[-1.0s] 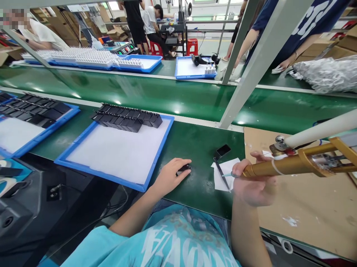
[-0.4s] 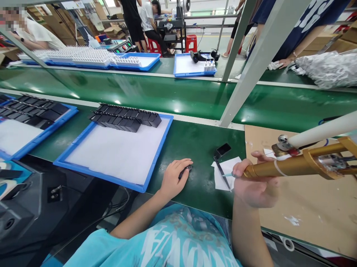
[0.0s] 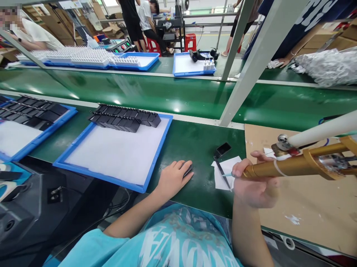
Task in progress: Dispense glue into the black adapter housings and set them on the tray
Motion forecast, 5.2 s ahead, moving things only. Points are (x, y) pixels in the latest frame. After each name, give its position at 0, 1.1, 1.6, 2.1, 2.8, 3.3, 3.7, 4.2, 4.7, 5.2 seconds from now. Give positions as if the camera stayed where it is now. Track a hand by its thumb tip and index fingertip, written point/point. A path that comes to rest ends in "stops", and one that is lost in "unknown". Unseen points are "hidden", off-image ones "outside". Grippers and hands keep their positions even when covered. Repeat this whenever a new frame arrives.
gold glue dispenser: (290, 166) (284, 165) (281, 166) (277, 167) (282, 165) (282, 166) (286, 154) (282, 149) (283, 145) (280, 144)
black adapter housing: (187, 171) (176, 168) (146, 133) (137, 122) (137, 128) stops
left hand: (191, 171)/(191, 164) (172, 157)/(181, 154) (150, 136)/(148, 128) (142, 126)/(139, 117) (161, 133)/(162, 134) (155, 130)/(154, 128) (159, 137)/(161, 131) (160, 138)/(161, 132) stops
right hand: (274, 178)/(264, 158) (271, 177)/(273, 157) unknown

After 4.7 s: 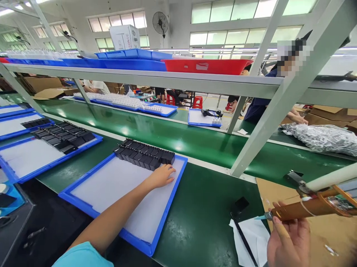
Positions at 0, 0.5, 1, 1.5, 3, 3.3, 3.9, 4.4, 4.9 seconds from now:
gold glue dispenser: (306, 208) (302, 207) (298, 206) (296, 207) (278, 205) (274, 206) (290, 204) (296, 204) (296, 205)
black adapter housing: (295, 177) (295, 177) (295, 177) (295, 177) hidden (261, 157) (343, 241) (275, 253) (232, 233)
right hand: (274, 214)/(295, 203) (274, 214)/(292, 203) (271, 213)/(289, 203) (270, 216)/(286, 203) (262, 218)/(270, 205) (263, 219)/(267, 204) (267, 218)/(278, 207) (268, 217)/(282, 206) (268, 217)/(282, 206)

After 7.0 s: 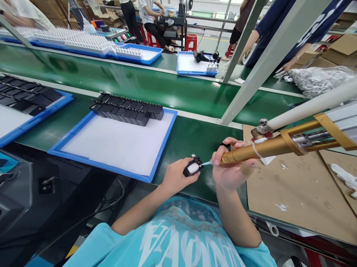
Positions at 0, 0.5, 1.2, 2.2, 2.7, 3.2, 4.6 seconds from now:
gold glue dispenser: (262, 149) (257, 149) (257, 151) (270, 152) (270, 153) (270, 152) (275, 150)
black adapter housing: (192, 168) (194, 167) (192, 165) (193, 164) (195, 165) (195, 164) (148, 116)
left hand: (197, 172)/(196, 162) (199, 172)/(198, 160) (196, 170)/(196, 160) (199, 164)/(203, 160) (199, 169)/(197, 162) (200, 160)/(197, 154) (153, 119)/(144, 103)
right hand: (255, 159)/(235, 147) (253, 160)/(236, 137) (254, 160)/(238, 139) (264, 160)/(254, 145) stops

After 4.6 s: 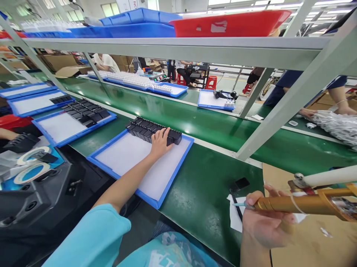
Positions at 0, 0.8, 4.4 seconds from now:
left hand: (172, 143)/(168, 129) (169, 138)/(170, 139) (169, 139)/(168, 137)

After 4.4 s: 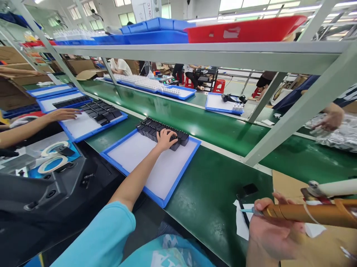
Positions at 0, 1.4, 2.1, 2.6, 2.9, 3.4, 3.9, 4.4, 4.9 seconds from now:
gold glue dispenser: hidden (337, 189) (336, 170) stops
black adapter housing: hidden (199, 156) (216, 177) (214, 183) (211, 199) (215, 183) (216, 176) (214, 177) (217, 181)
left hand: (176, 140)/(175, 137) (197, 161)/(197, 143) (215, 182)/(225, 169) (213, 188)/(225, 173) (214, 197)/(226, 180) (217, 190)/(227, 172) (215, 183)/(222, 165) (217, 192)/(214, 160) (220, 193)/(219, 160)

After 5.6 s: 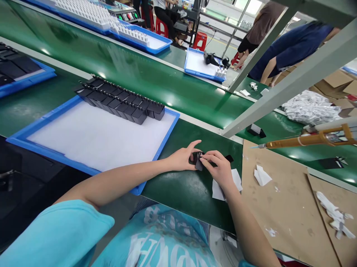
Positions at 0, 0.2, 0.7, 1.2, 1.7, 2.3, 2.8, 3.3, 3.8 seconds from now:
black adapter housing: (197, 159) (197, 160) (198, 159) (198, 158) (198, 157) (156, 122) (143, 122) stops
left hand: (199, 169)/(202, 140) (199, 169)/(203, 142) (197, 169)/(203, 145) (197, 168)/(203, 145) (199, 169)/(205, 145) (159, 132)/(163, 116) (145, 120)/(148, 112) (146, 117)/(148, 116) (146, 117)/(148, 115)
right hand: (202, 158)/(200, 158) (203, 158)/(201, 159) (203, 156)/(199, 156) (202, 154)/(199, 153) (213, 153)/(208, 148) (210, 159)/(205, 154) (205, 161)/(201, 157) stops

